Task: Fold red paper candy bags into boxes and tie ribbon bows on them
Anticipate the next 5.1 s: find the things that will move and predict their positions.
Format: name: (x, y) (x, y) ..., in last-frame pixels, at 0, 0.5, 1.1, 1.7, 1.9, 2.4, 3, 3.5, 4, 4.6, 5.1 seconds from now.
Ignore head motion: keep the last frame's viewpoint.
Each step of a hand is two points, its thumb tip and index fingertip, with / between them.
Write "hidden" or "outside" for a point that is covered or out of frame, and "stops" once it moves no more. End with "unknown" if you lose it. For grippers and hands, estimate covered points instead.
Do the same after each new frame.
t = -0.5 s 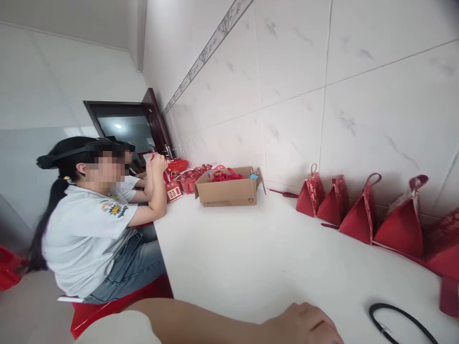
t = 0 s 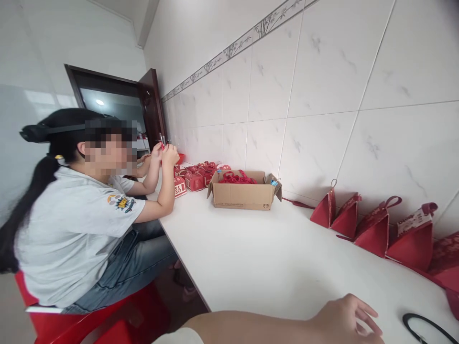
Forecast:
red gift box with ribbon bow and cord handles: hidden outside (368, 287) (379, 305) (403, 328) (398, 323) (382, 316) (396, 328) (384, 339) outside (417, 343)
left hand: outside/(373, 313) (351, 280)/(352, 277) (317, 240)/(322, 245) (353, 272)/(355, 270) (342, 299)/(373, 288) (364, 296)/(340, 292) (296, 223)/(294, 219) (357, 271)/(349, 273) (353, 258)/(347, 255) (357, 267)/(350, 280) (378, 295)/(351, 293)

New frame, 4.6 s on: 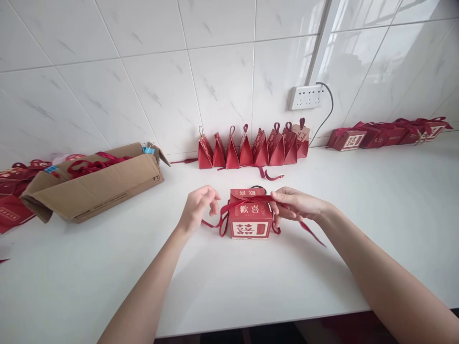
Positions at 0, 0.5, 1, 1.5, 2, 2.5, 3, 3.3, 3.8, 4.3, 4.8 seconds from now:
red gift box with ribbon bow and cord handles: (250, 213) (249, 210) (248, 214) (246, 212) (247, 211) (246, 213) (247, 213) (246, 216) (245, 216) (249, 226) (249, 229)
left hand: (214, 191)/(218, 202) (230, 199)/(222, 210) (227, 196)/(221, 207) (222, 198)/(209, 209) (223, 202)/(209, 210) (225, 196)/(224, 200) (232, 198)/(231, 202) (234, 201)/(231, 204) (237, 197)/(237, 203) (248, 185)/(253, 192) (242, 195)/(240, 195)
right hand: (270, 191)/(276, 214) (264, 184)/(267, 205) (262, 196)/(269, 208) (268, 202)/(275, 209) (271, 208)/(278, 212) (268, 193)/(259, 198) (253, 188)/(245, 192) (249, 194)/(246, 202) (246, 192)/(248, 192) (250, 197)/(248, 206) (244, 201)/(245, 206)

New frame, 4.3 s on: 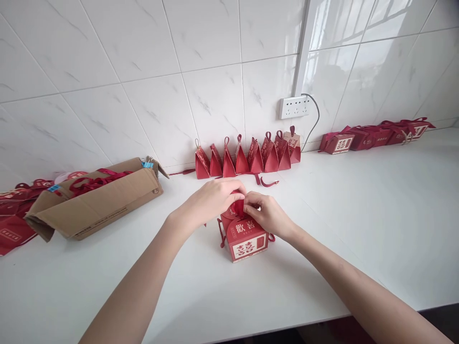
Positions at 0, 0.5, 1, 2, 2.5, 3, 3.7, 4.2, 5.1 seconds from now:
left hand: (240, 194)/(246, 200) (237, 203)/(235, 204) (240, 215)/(236, 223) (235, 208)/(246, 216) (234, 212)/(231, 218) (232, 224)/(227, 231) (235, 221)/(226, 226) (236, 214)/(227, 225) (233, 223)/(224, 235)
right hand: (244, 205)/(242, 214) (237, 209)/(239, 214) (243, 205)/(241, 211) (246, 219)/(248, 218) (251, 218)/(249, 223) (261, 217)/(259, 225) (255, 215)/(279, 224) (263, 216)/(265, 217) (255, 220)/(267, 224)

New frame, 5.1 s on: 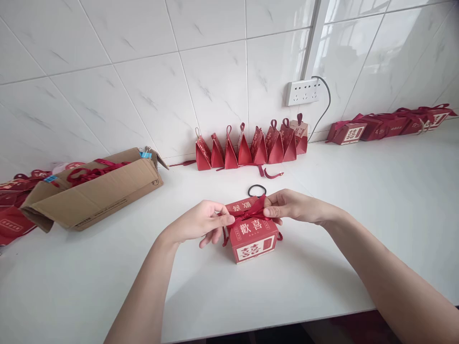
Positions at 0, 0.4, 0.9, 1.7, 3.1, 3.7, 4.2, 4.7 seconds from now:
red gift box with ribbon bow and cord handles: (252, 231) (251, 233) (249, 235) (248, 235) (248, 245) stops
left hand: (237, 218)/(227, 230) (234, 224)/(223, 232) (235, 225)/(230, 227) (234, 217)/(224, 222) (232, 233)/(221, 236) (232, 208)/(226, 208) (240, 233)/(241, 233) (239, 236)/(244, 233)
right hand: (261, 215)/(273, 219) (263, 211)/(272, 218) (264, 216)/(275, 225) (260, 222)/(272, 227) (271, 234)/(286, 227) (266, 216)/(271, 220) (251, 193)/(262, 205) (250, 189)/(254, 201)

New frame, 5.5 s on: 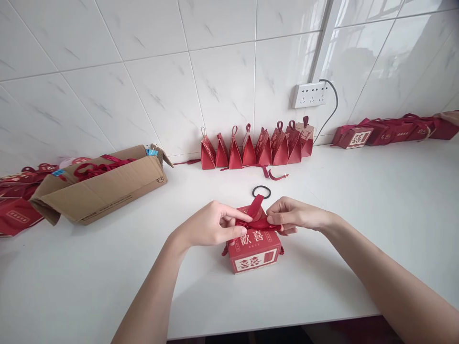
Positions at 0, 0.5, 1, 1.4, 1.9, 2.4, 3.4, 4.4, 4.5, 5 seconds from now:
red gift box with ribbon bow and cord handles: (252, 242) (253, 241) (254, 242) (254, 244) (254, 243) (243, 243) (249, 234) (250, 236) stops
left hand: (246, 231)/(253, 223) (241, 230)/(250, 216) (239, 239)/(250, 221) (236, 224)/(243, 213) (243, 257)/(244, 209) (237, 251)/(236, 189) (249, 223)/(254, 217) (258, 231)/(266, 216) (260, 229)/(267, 216) (254, 222)/(264, 217)
right hand: (265, 222)/(286, 226) (266, 219)/(285, 223) (270, 221)/(287, 223) (271, 206)/(281, 217) (273, 222)/(257, 214) (263, 221)/(247, 203) (275, 214)/(272, 217) (250, 262)/(247, 263) (247, 258)/(238, 256) (260, 267)/(247, 270)

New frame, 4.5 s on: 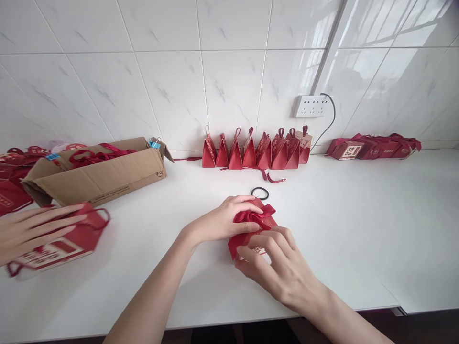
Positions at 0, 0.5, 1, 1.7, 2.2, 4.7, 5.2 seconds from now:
red gift box with ribbon bow and cord handles: (61, 240) (61, 240) (61, 240) (61, 240) (61, 240) hidden (195, 180)
left hand: (262, 226)/(268, 215) (256, 220)/(265, 216) (254, 214)/(248, 190) (234, 210)/(229, 221) (238, 222)/(234, 214) unknown
right hand: (249, 253)/(240, 250) (262, 261)/(248, 263) (268, 195)/(283, 214) (272, 206)/(273, 218) (259, 233)/(262, 197) unknown

